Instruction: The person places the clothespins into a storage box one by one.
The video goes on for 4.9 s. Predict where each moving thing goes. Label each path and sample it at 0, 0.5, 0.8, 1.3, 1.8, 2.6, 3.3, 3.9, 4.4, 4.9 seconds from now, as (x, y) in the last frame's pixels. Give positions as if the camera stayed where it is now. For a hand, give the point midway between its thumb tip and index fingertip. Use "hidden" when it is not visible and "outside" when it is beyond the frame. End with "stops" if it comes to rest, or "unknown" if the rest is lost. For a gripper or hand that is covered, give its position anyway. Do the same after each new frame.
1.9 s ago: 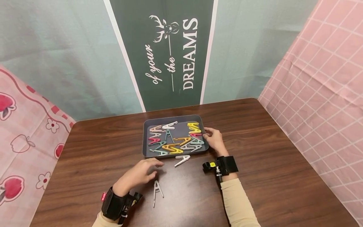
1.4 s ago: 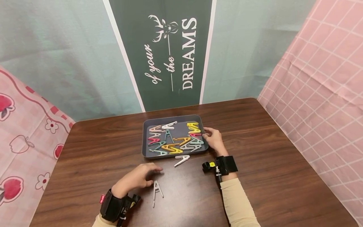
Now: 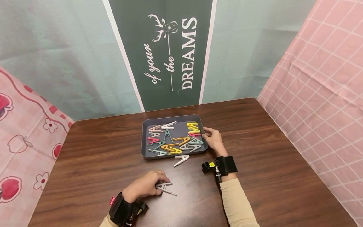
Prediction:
light gray clothespin: (164, 188) (165, 183) (165, 178) (163, 167) (167, 157) (174, 144) (179, 135) stops
left hand: (167, 190) (168, 184) (167, 179) (165, 168) (171, 158) (177, 144) (179, 135) stops

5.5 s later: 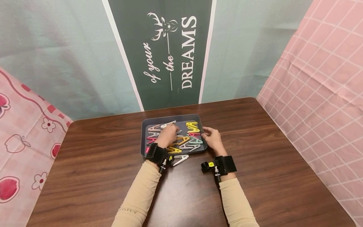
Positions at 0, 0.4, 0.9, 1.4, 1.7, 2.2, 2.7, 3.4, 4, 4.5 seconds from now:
white clothespin: (181, 159) (181, 159) (181, 159) (181, 159) (181, 159) (184, 158) (187, 157) (188, 158) (187, 160) (190, 162)
left hand: (180, 133) (184, 134) (186, 139) (188, 147) (192, 152) (196, 160) (189, 164) (190, 167) (187, 166) (191, 166)

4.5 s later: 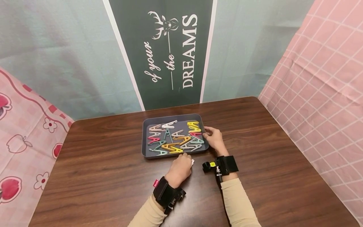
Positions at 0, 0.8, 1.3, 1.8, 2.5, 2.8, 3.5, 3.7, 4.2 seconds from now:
white clothespin: (192, 162) (189, 158) (185, 150) (187, 146) (185, 136) (185, 131) (184, 124) stops
left hand: (192, 166) (192, 162) (187, 154) (190, 147) (187, 138) (188, 133) (186, 125) (187, 125) (184, 127)

